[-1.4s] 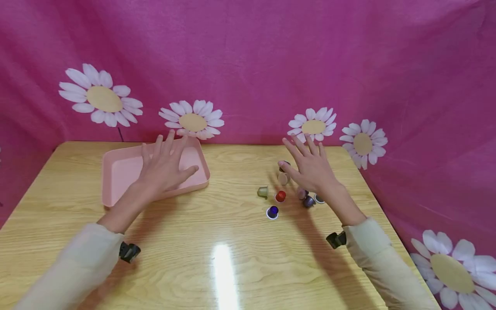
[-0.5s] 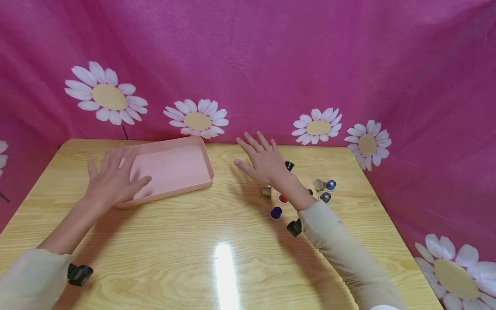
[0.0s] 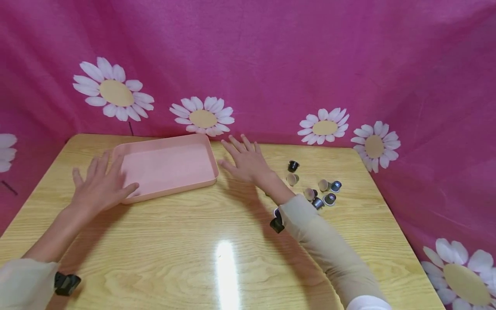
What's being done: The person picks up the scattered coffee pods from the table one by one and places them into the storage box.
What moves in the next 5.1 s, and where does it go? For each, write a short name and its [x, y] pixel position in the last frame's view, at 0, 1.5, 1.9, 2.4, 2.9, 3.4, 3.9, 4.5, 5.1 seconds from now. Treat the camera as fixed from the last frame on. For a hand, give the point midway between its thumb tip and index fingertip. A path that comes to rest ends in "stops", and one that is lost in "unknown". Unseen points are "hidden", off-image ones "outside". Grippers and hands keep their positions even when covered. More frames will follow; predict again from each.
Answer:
pink plastic tray: [165, 168] [167, 170] [170, 170] [178, 168] [189, 170] [201, 178] [205, 188] [211, 200] [215, 208]
left hand: [139, 166] [129, 179] [131, 177] [139, 172] [149, 174] [158, 180] [161, 191] [168, 202] [171, 209]
right hand: [225, 151] [219, 160] [222, 161] unknown

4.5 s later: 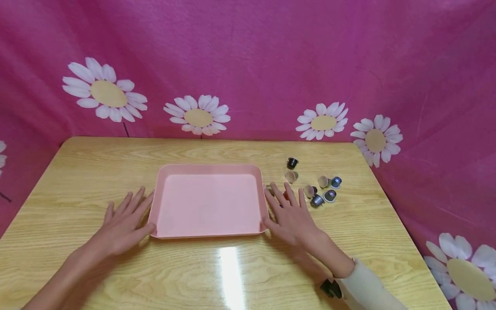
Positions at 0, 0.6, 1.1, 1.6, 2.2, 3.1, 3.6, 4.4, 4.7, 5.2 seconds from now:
pink plastic tray: [208, 201] [213, 208] stops
dark blue coffee pod: [279, 212] [279, 212] [279, 212] [279, 212] [279, 212] [279, 212] [279, 212] [279, 210] [280, 206] [272, 192]
left hand: [164, 204] [168, 211] [169, 213] [169, 212] [170, 210] [175, 208] unknown
right hand: [265, 200] [269, 206] [269, 208] [269, 209] [269, 209] [280, 201] [283, 204] [281, 207] [280, 204] [274, 190]

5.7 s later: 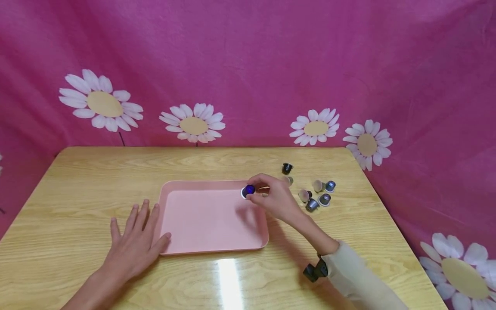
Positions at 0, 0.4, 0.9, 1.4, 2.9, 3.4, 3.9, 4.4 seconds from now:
dark blue coffee pod: [248, 191] [231, 188] [209, 187] [193, 188] [185, 195] [186, 190] [182, 190] [180, 191]
right hand: [251, 190] [233, 187] [211, 186] [198, 187] [190, 194] [190, 189] [185, 189] [184, 189]

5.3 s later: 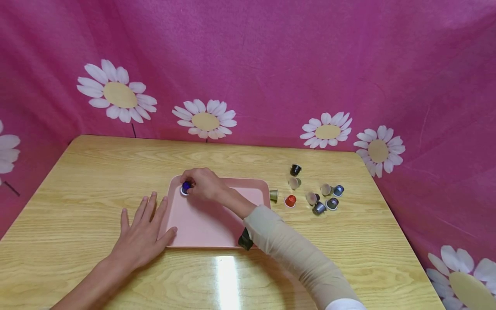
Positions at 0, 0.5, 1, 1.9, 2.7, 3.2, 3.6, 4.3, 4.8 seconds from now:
right hand: [190, 186] [190, 187] [190, 188] [191, 189] [190, 189] [192, 184] [204, 177] [249, 176] [274, 182]

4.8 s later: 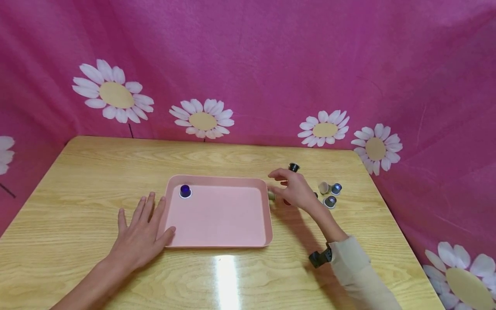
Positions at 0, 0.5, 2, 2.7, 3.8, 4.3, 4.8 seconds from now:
gold-green coffee pod: [271, 195] [271, 195] [272, 186] [264, 175] [228, 172] [216, 175] [205, 180]
right hand: [272, 181] [273, 186] [272, 185] [264, 175] [229, 174] [218, 176] [208, 180]

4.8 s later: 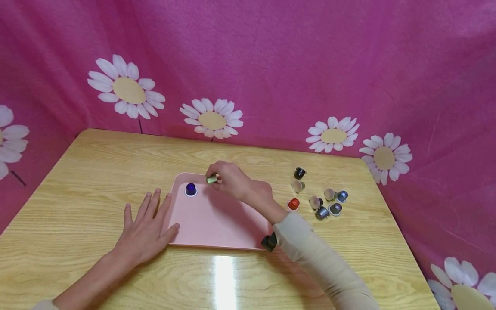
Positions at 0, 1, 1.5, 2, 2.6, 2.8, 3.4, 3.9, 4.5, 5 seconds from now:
gold-green coffee pod: [212, 179] [204, 183] [203, 187] stops
right hand: [215, 180] [206, 184] [204, 188] [206, 190] [208, 189] [208, 190] [206, 191] [207, 188] [227, 174] [245, 173]

